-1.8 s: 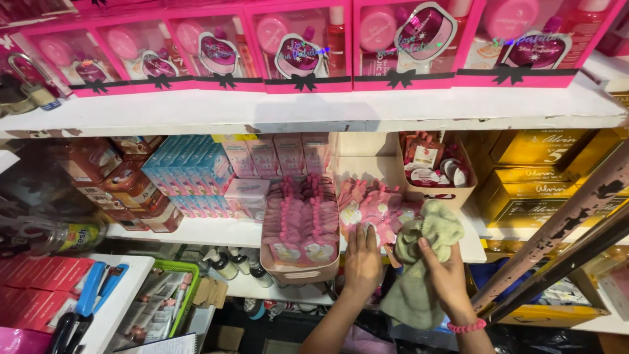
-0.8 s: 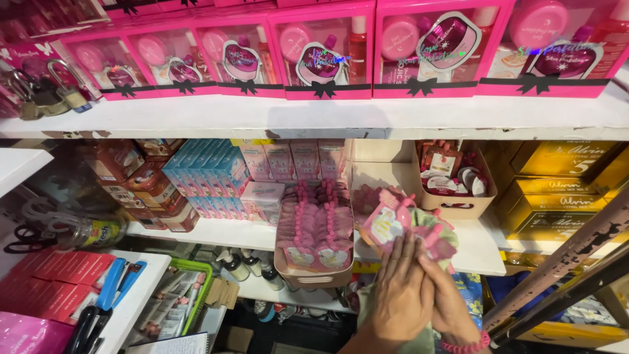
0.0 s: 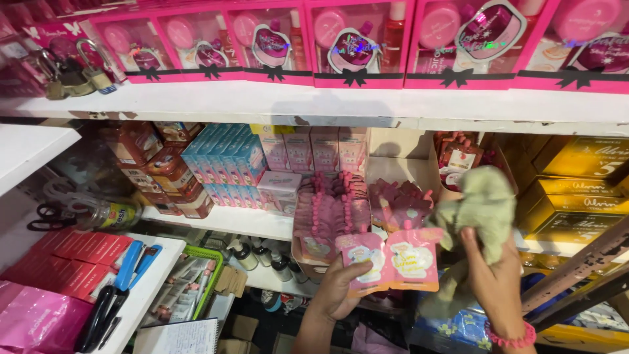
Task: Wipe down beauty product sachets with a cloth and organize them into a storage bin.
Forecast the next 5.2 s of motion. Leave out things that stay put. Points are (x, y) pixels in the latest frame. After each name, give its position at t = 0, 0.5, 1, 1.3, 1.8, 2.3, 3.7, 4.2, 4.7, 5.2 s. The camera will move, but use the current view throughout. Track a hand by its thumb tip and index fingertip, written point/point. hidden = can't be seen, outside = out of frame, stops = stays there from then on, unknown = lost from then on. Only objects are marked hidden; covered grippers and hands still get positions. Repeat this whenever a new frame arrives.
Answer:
light green cloth: (477, 211) (363, 234) (367, 235) (411, 235) (404, 238) (370, 248) (376, 224) (368, 221) (373, 213) (428, 222)
pink twin spout sachet: (390, 261) (403, 248) (357, 271) (362, 249) (318, 233) (323, 239) (332, 252) stops
left hand: (368, 265)/(373, 246) (353, 251)/(372, 240) (347, 247)/(365, 236) (329, 236)/(342, 239) (299, 222)/(308, 213) (300, 226)/(309, 221) (304, 249)/(303, 238) (315, 253)/(311, 241) (317, 240)/(303, 210) (332, 239)/(315, 199)
right hand: (467, 232)/(469, 224) (366, 288)/(368, 249) (362, 264)/(365, 231) (420, 221)/(439, 190) (388, 223)/(393, 196) (342, 249)/(351, 190) (370, 235)/(367, 216) (359, 260)/(355, 229) (350, 241)/(348, 209) (441, 204)/(475, 184)

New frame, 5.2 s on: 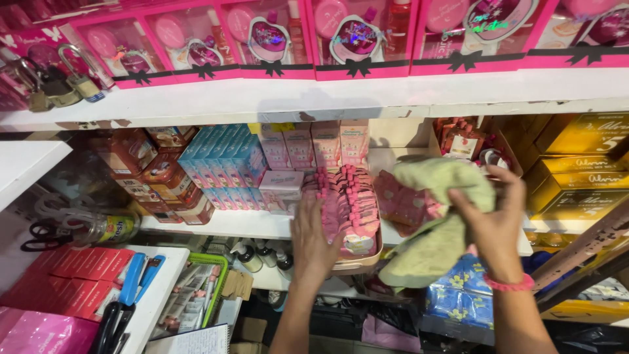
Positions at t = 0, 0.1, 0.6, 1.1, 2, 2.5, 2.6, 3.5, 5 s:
light green cloth: (440, 211) (469, 213) (521, 247) (490, 272) (512, 224) (451, 220) (428, 237) (435, 232) (359, 210)
pink twin spout sachet: hidden hidden (415, 206) (415, 206) (411, 194) (419, 248) (416, 249) (391, 257) (331, 244)
left hand: (343, 235)/(323, 195) (376, 237)/(362, 211) (464, 271)/(463, 260) (482, 235)/(481, 228) (415, 196)/(403, 183) (423, 249)/(436, 232) (405, 245)/(422, 232) (370, 246)/(397, 230) (322, 248)/(304, 226)
right hand: (453, 192)/(485, 169) (491, 193)/(520, 182) (566, 230)/(558, 237) (500, 260)/(495, 239) (522, 223)/(516, 206) (439, 227)/(438, 210) (421, 259)/(433, 226) (422, 233)/(424, 215) (365, 249)/(357, 198)

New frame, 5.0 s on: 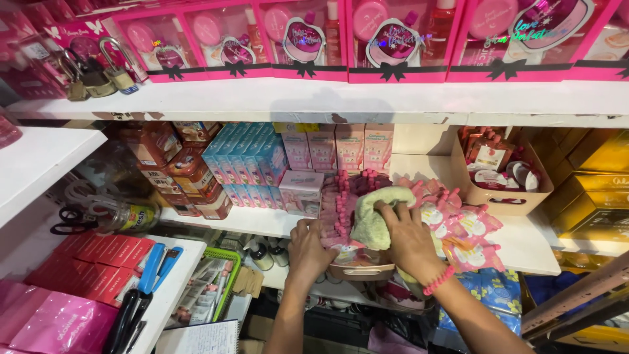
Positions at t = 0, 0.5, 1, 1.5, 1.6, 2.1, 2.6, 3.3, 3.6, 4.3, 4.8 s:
light green cloth: (378, 216) (389, 215) (523, 248) (528, 259) (519, 253) (533, 245) (532, 275) (431, 254) (422, 252) (457, 236) (455, 220)
pink twin spout sachet: hidden hidden (447, 219) (448, 219) (449, 214) (490, 221) (467, 265) hidden hidden (386, 229) (367, 236)
left hand: (338, 252)/(321, 229) (338, 250)/(319, 219) (454, 259)/(454, 247) (430, 226)/(426, 218) (432, 219)/(427, 212) (506, 259)/(497, 234) (442, 262)/(459, 255) (417, 278)/(433, 262) (405, 270)/(421, 254) (353, 226)/(356, 216) (333, 232)/(334, 223)
right hand: (382, 256)/(378, 203) (398, 243)/(392, 202) (506, 229)/(518, 219) (514, 239)/(522, 226) (510, 237)/(515, 222) (507, 233)/(505, 220) (509, 263)/(517, 240) (413, 287)/(433, 242) (407, 285)/(428, 237) (439, 233)/(434, 216) (428, 222)/(433, 209)

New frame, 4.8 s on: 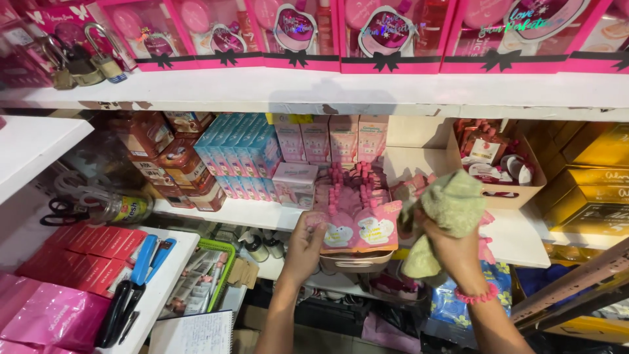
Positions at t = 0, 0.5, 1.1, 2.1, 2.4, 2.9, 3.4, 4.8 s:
light green cloth: (447, 214) (411, 219) (366, 212) (482, 215) (578, 231) (528, 240) (487, 225) (533, 238)
pink twin spout sachet: (358, 229) (354, 237) (344, 238) (368, 237) stops
pink twin spout sachet: hidden hidden hidden hidden (455, 220) (447, 211) (449, 195) (449, 242)
left hand: (324, 225)/(325, 216) (332, 243)/(331, 234) (336, 249)/(331, 203) (365, 246)/(353, 201) (448, 249)/(449, 227) (431, 223)/(426, 200) (444, 204)/(439, 191) (412, 228)/(408, 217)
right hand: (420, 216)/(425, 202) (400, 239)/(414, 201) (374, 250)/(362, 196) (461, 208)/(481, 180) (559, 222)/(579, 207) (518, 230)/(524, 215) (475, 217)/(475, 207) (513, 236)/(511, 220)

